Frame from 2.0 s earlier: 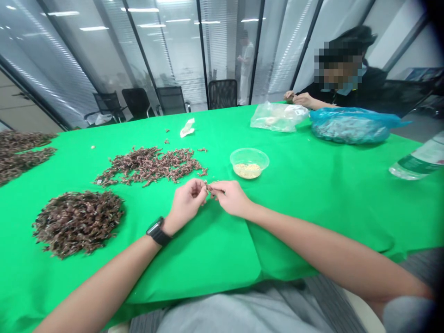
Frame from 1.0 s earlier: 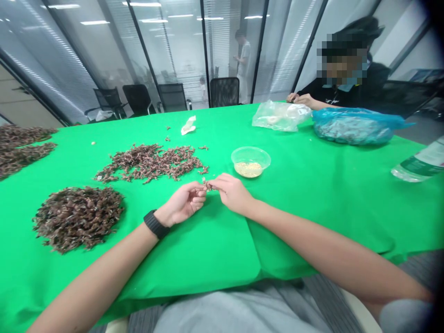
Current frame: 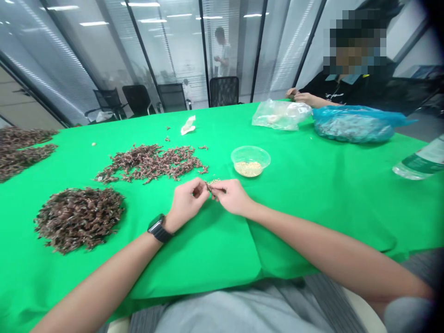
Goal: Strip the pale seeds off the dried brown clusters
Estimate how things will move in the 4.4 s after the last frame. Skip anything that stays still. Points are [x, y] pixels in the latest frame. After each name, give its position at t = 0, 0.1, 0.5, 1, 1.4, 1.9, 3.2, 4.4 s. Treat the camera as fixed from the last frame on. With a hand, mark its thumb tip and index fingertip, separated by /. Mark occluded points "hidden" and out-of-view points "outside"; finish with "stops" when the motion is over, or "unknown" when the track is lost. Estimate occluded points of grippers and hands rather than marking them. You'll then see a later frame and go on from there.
right hand: [213, 191]/[212, 200] [213, 191]/[213, 200] [215, 189]/[212, 198] [215, 191]/[214, 201] [215, 188]/[209, 195] [216, 188]/[206, 190] [217, 187]/[208, 190] [214, 193]/[215, 200]

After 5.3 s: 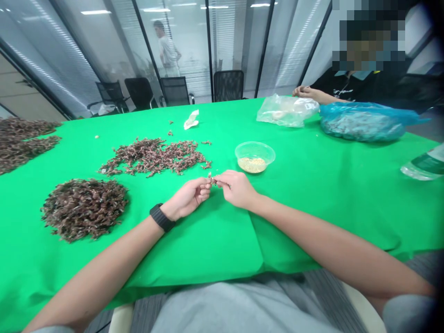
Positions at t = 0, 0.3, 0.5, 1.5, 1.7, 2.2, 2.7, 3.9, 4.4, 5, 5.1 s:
left hand: [211, 181]/[210, 184] [210, 181]/[210, 184] [210, 180]/[210, 183] [213, 181]/[211, 184] [211, 183]/[212, 183] [211, 183]/[212, 187] [210, 185]/[211, 183] [212, 180]/[211, 184] [210, 176]/[210, 174] [208, 176]/[207, 179] [208, 177]/[208, 179]
right hand: [220, 182]/[211, 184] [220, 183]/[211, 185] [221, 182]/[213, 186] [221, 183]/[213, 188] [220, 183]/[215, 190] [220, 185]/[212, 188] [216, 184]/[215, 192] [222, 183]/[211, 185] [213, 183]/[209, 183] [208, 182]/[215, 191] [207, 182]/[215, 191]

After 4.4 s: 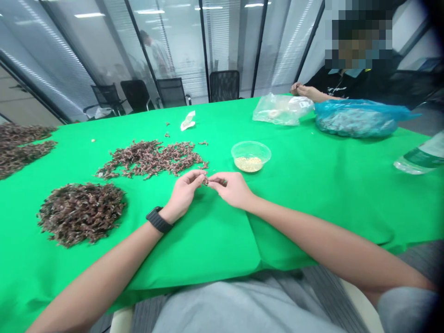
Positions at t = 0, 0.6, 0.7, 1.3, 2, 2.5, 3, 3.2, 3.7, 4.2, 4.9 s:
left hand: [206, 176]/[207, 174] [204, 177]/[204, 180] [205, 177]/[205, 180] [206, 180]/[207, 180] [203, 180]/[205, 182] [203, 180]/[203, 183] [203, 180]/[202, 185] [204, 182]/[204, 185] stops
right hand: [210, 184]/[206, 184] [205, 182]/[212, 191] [204, 183]/[212, 192] [206, 179]/[213, 189] [206, 189]/[215, 195] [208, 190]/[217, 196] [208, 192]/[216, 198] [208, 192]/[216, 199] [203, 190]/[212, 197] [205, 188]/[213, 194] [209, 183]/[216, 190]

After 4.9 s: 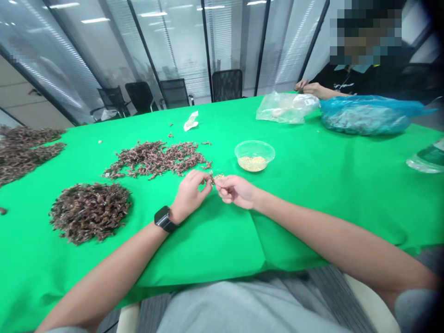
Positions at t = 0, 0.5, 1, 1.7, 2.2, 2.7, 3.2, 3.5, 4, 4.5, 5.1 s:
right hand: [213, 182]/[220, 189] [210, 188]/[217, 195] [213, 191]/[222, 197] [213, 191]/[223, 197] [213, 192]/[220, 200] [211, 188]/[218, 195] [213, 190]/[219, 197] [213, 191]/[220, 198] [211, 191]/[219, 198] [212, 187]/[218, 195] [203, 225]/[182, 210]

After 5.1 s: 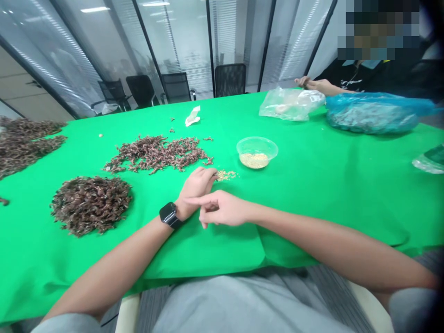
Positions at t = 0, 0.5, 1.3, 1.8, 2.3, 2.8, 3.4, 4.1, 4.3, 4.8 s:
dried brown seed cluster: [216, 175] [219, 173] [206, 174] [185, 159] [61, 174] [63, 181] [67, 182] [73, 180] stops
left hand: [217, 177]/[218, 176] [220, 178]/[221, 177] [204, 168]/[205, 171] [184, 158]/[180, 159] [54, 170]/[48, 168] [58, 177]/[53, 179] [68, 175]/[63, 179] [75, 173]/[70, 176] stops
right hand: [203, 221]/[183, 205] [204, 229]/[177, 208] [214, 190]/[206, 192] [214, 191]/[207, 193] stops

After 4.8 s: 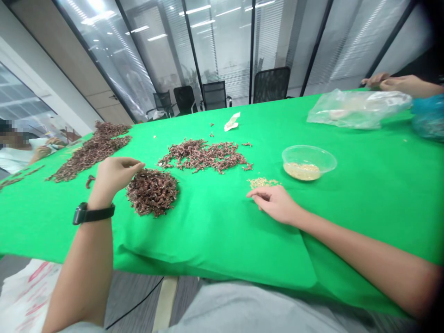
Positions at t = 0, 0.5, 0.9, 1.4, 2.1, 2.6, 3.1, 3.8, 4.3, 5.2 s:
dried brown seed cluster: [248, 166] [248, 166] [247, 166] [246, 167] [247, 173] [257, 175] [247, 173] [245, 179] [247, 179] hidden
left hand: [143, 165]/[139, 167] [223, 167]/[225, 164] [248, 169]/[245, 168] [248, 171]/[246, 171] [247, 175]/[245, 175] [256, 180]/[255, 179] [247, 174]/[244, 176] [250, 181]/[246, 183] [250, 181]/[247, 181] [236, 179]/[231, 178]
right hand: [254, 198]/[248, 200] [260, 187]/[253, 183] [266, 185]/[265, 184] [266, 181]/[263, 182] [262, 180]/[262, 176] [260, 179]/[263, 181] [256, 189]/[256, 192] [244, 206]/[244, 211] [234, 218]/[229, 222] [220, 221]/[216, 224]

